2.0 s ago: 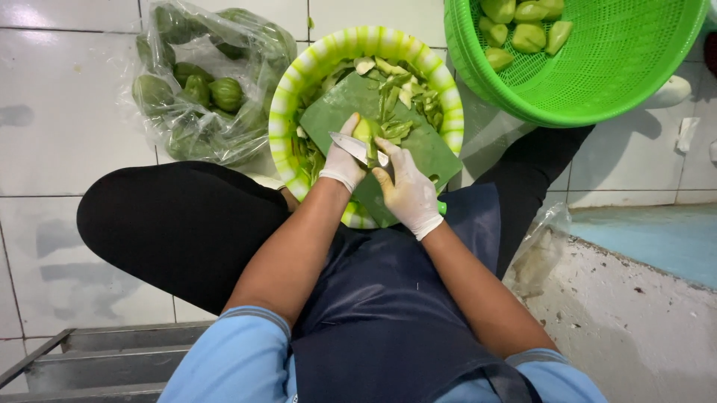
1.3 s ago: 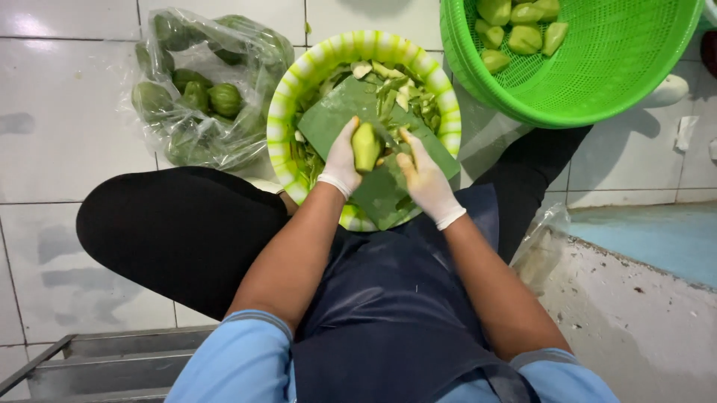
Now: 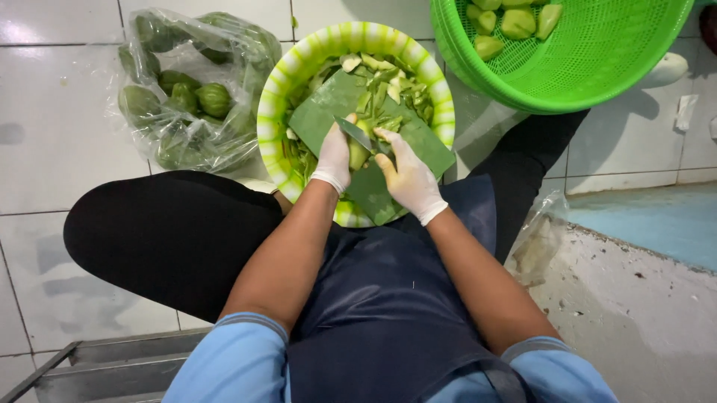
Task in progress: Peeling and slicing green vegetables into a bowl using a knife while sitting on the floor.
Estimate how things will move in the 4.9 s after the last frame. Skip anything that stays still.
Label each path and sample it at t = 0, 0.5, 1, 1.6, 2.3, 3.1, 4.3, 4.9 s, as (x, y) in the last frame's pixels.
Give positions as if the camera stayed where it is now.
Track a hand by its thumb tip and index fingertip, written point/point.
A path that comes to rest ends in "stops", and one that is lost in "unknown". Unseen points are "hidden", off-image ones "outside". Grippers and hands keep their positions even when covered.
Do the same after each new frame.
green-handled knife: (374, 147) (405, 152) (352, 164) (353, 156) (363, 136) (372, 135) (349, 150) (358, 149)
pale green chayote: (358, 149) (368, 147) (347, 130) (354, 133) (357, 151) (358, 147) (349, 132) (354, 145)
left hand: (354, 120)/(359, 123) (361, 117)/(367, 127) (333, 111)/(346, 119) (339, 120)/(351, 122) (351, 123)/(350, 130) (350, 119)/(351, 126) (337, 116)/(351, 120) (343, 119)/(353, 121)
right hand: (377, 157)/(378, 132) (406, 128)/(398, 132) (360, 177)/(357, 148) (361, 172)/(361, 146) (369, 149)/(375, 135) (374, 143)/(375, 127) (360, 167)/(357, 139) (361, 160)/(361, 133)

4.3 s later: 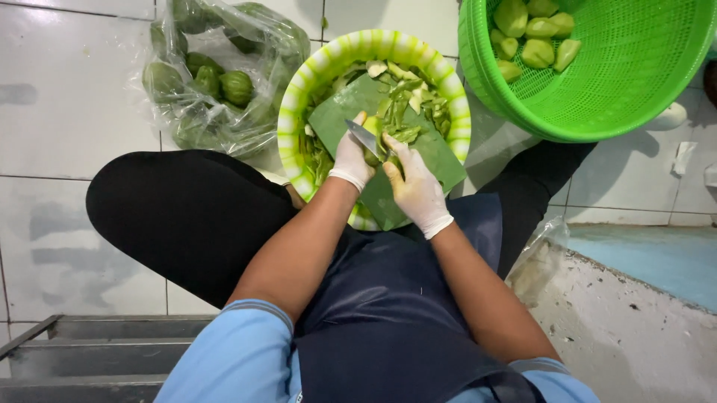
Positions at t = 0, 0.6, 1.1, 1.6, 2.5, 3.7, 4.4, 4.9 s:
green-handled knife: (375, 148) (383, 147) (384, 147) (385, 139) (420, 127) (419, 151) (431, 129) (419, 164)
pale green chayote: (370, 132) (372, 145) (377, 147) (377, 148) (374, 145) (390, 168) (364, 139) (370, 143)
left hand: (359, 115)/(373, 120) (365, 118)/(375, 122) (372, 121)/(378, 117) (376, 115)/(384, 123) (373, 121)/(373, 128) (398, 183)/(397, 128) (377, 147)/(356, 125) (381, 162)/(370, 131)
right hand: (384, 166)/(385, 137) (385, 158)/(388, 132) (390, 165)/(393, 137) (388, 157)/(398, 125) (416, 128)/(418, 125) (427, 148)/(426, 123) (434, 133)/(434, 124) (423, 171)/(419, 161)

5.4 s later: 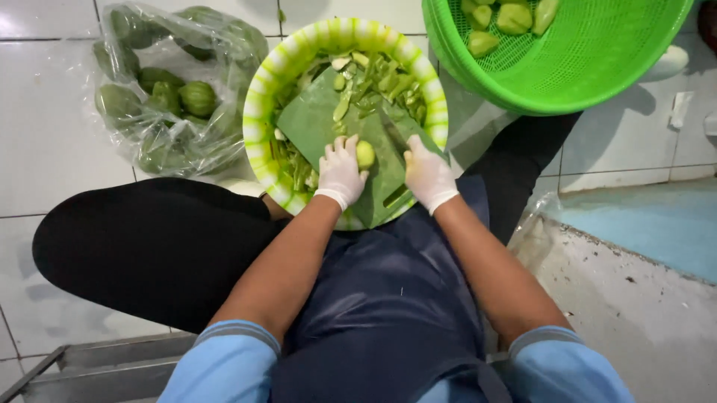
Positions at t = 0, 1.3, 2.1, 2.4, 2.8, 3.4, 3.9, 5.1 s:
green-handled knife: (401, 146) (388, 159) (384, 170) (383, 175) (379, 162) (385, 164) (392, 158) (377, 158)
pale green chayote: (362, 154) (360, 161) (366, 164) (366, 164) (366, 164) (346, 140) (360, 168) (357, 157)
left hand: (366, 175)/(354, 139) (370, 171)/(350, 147) (374, 178)/(354, 158) (375, 178)/(354, 159) (375, 176)/(356, 157) (369, 146)/(341, 131) (372, 167)/(352, 146) (369, 170)/(340, 146)
right hand: (409, 155)/(412, 146) (400, 174)/(402, 157) (400, 189)/(395, 178) (403, 193)/(396, 188) (396, 175)/(390, 169) (392, 172)/(393, 170) (407, 184)/(404, 163) (394, 168)/(384, 164)

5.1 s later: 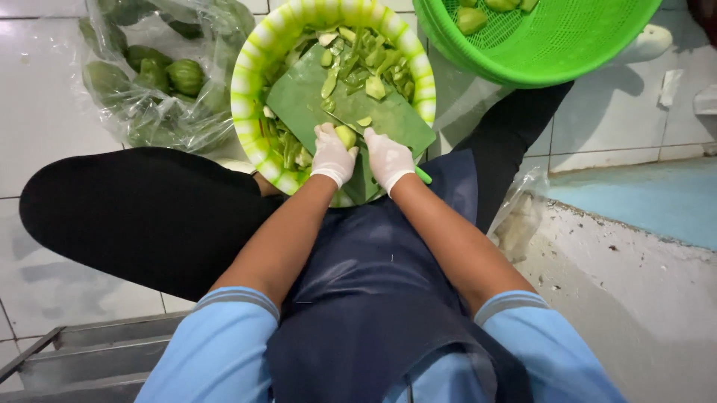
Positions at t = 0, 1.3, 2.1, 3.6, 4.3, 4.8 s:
green-handled knife: (363, 135) (376, 148) (360, 139) (362, 148) (402, 122) (394, 132)
pale green chayote: (344, 137) (345, 130) (343, 130) (333, 133) (346, 121) (354, 118)
left hand: (356, 149)/(327, 125) (353, 146)/(346, 111) (341, 128)/(330, 122) (341, 137)/(331, 126) (352, 117)/(346, 91) (354, 112)/(345, 102)
right hand: (380, 145)/(370, 141) (385, 155)/(386, 153) (372, 154)/(372, 140) (379, 167)/(377, 151) (390, 114)/(382, 138) (381, 129)/(380, 116)

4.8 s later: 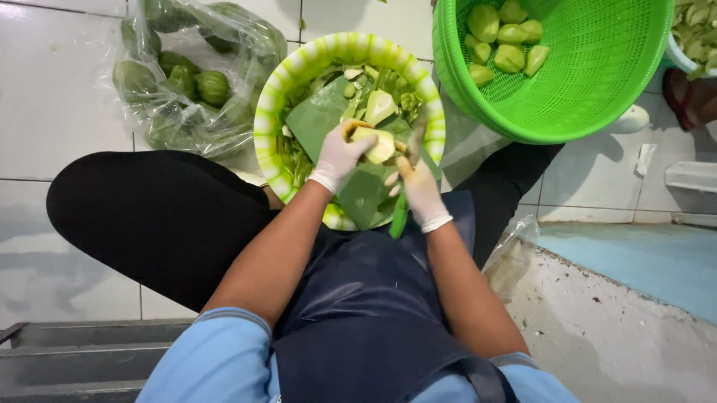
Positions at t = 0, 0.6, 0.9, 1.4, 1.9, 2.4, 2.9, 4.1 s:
green-handled knife: (411, 162) (389, 156) (357, 144) (349, 150) (348, 151) (346, 150) (359, 149) (465, 192)
pale green chayote: (375, 144) (337, 123) (338, 125) (336, 124) (336, 128) (335, 130) (341, 140) (501, 96)
left hand: (377, 139)/(368, 128) (326, 104)/(329, 94) (332, 105)/(333, 98) (315, 90)/(340, 100) (314, 94)/(335, 110) (310, 94)/(334, 111) (314, 107)/(337, 120) (379, 122)/(370, 103)
right hand: (400, 158)/(399, 145) (383, 169)/(384, 131) (355, 172)/(353, 135) (344, 170)/(345, 127) (341, 156)/(342, 126) (345, 161)/(343, 130) (352, 150)/(355, 135) (500, 145)/(469, 133)

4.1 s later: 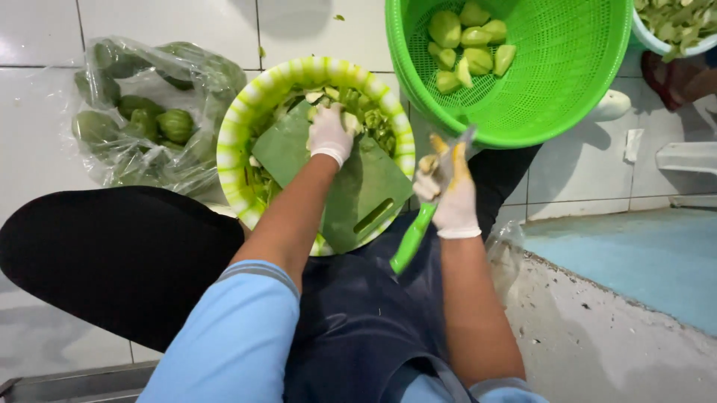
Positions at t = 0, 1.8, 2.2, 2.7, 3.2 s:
green-handled knife: (437, 196) outside (443, 132) (431, 181) (424, 212)
peeled chayote half: (348, 121) (332, 180) (324, 180) (329, 184) (323, 159)
left hand: (353, 127)/(342, 108) (310, 148)/(324, 154) (305, 147)/(318, 157) (310, 147)/(322, 159) (297, 131)/(326, 132)
right hand: (466, 144)/(433, 135) outside (396, 107)/(405, 55) outside (414, 179)/(409, 144)

